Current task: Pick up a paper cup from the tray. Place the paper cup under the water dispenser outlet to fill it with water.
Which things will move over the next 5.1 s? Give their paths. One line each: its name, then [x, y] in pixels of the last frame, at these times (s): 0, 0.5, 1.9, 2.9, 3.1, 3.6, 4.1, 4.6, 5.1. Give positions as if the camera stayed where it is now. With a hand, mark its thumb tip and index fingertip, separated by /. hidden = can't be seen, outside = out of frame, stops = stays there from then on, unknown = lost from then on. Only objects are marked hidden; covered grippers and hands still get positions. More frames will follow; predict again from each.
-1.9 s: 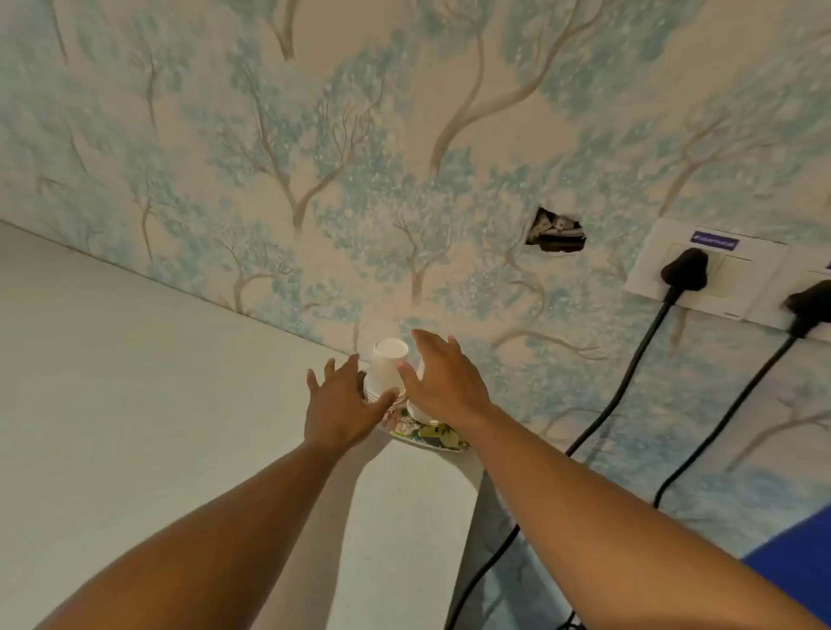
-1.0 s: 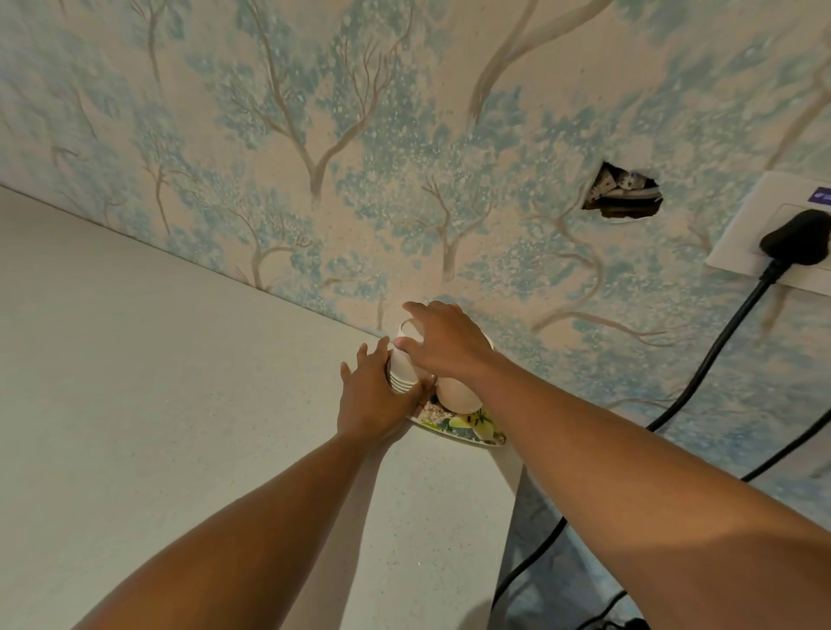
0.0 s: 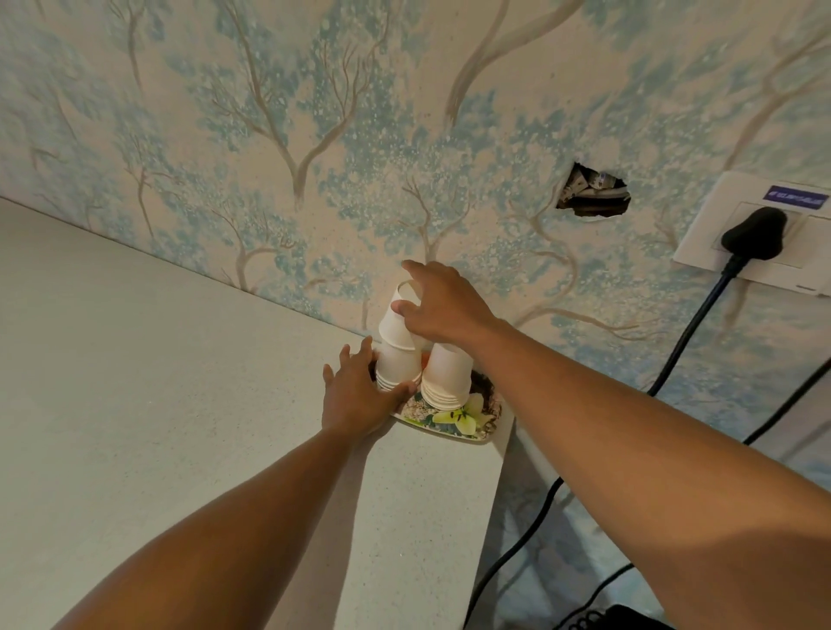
white paper cup: [401, 317] [416, 284] outside outside outside outside outside outside outside
left hand: [414, 380]/[374, 340] [357, 328]/[360, 310] outside outside outside outside outside outside outside
right hand: [395, 300]/[406, 256] [437, 253]/[453, 244] outside outside outside outside outside outside outside

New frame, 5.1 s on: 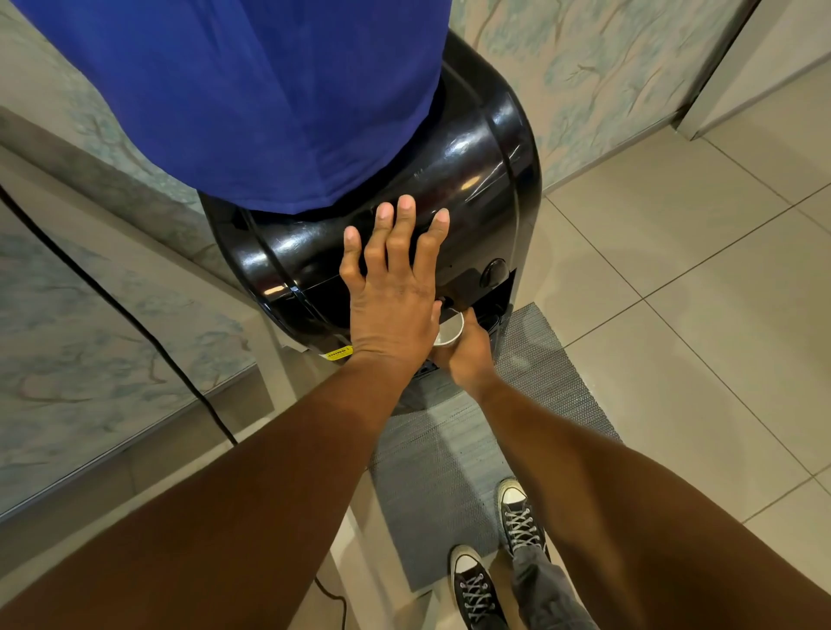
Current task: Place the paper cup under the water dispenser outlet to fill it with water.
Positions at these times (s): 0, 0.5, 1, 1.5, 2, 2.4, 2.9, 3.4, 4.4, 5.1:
white paper cup: [448, 329] [450, 330] [448, 331] [448, 331] [449, 329] [449, 328] [449, 329] [448, 329] [446, 331] [456, 345]
left hand: [433, 303]/[431, 211] [433, 303]/[430, 212] [434, 303]/[431, 211] [434, 304]/[431, 211] [434, 304]/[431, 211] [435, 304]/[431, 212] [433, 304]/[430, 212] [434, 305]/[430, 212] [434, 304]/[428, 212] [451, 306]/[430, 210]
right hand: [433, 339]/[450, 314] [431, 336]/[447, 312] [455, 308]/[438, 307] [457, 306]/[437, 307] [457, 301]/[437, 300] [457, 300]/[434, 300] [453, 304]/[437, 303] [449, 303]/[434, 302] [446, 308]/[433, 309] [433, 368]/[455, 329]

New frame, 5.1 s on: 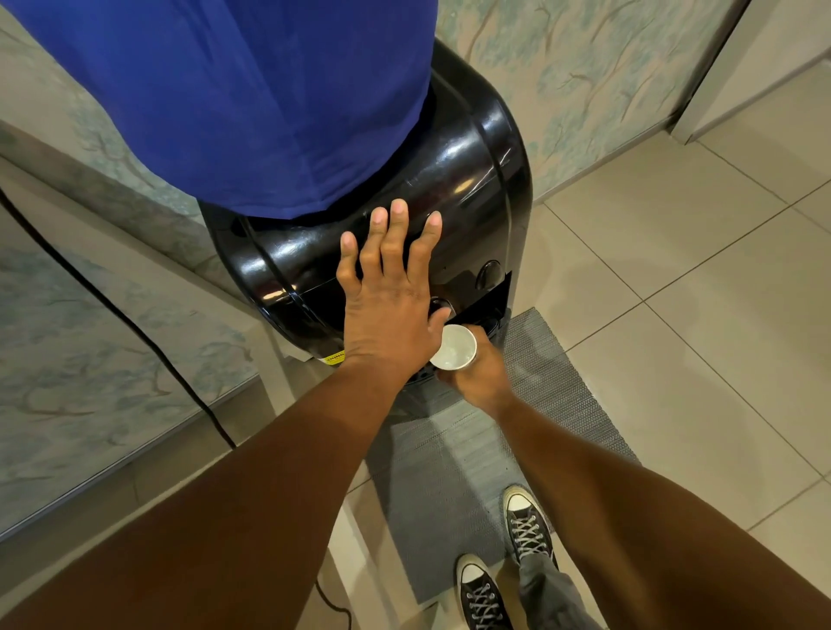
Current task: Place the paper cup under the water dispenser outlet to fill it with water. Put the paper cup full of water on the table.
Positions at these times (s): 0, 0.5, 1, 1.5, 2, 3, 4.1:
white paper cup: [453, 348] [478, 355] [432, 314] [162, 225] hidden hidden hidden
left hand: [446, 308]/[422, 214] [439, 266]/[427, 209] [372, 189]/[359, 171] outside/[78, 106] unknown
right hand: [431, 371]/[453, 332] [457, 386]/[477, 333] [406, 366]/[425, 283] [136, 329]/[175, 174] outside unknown

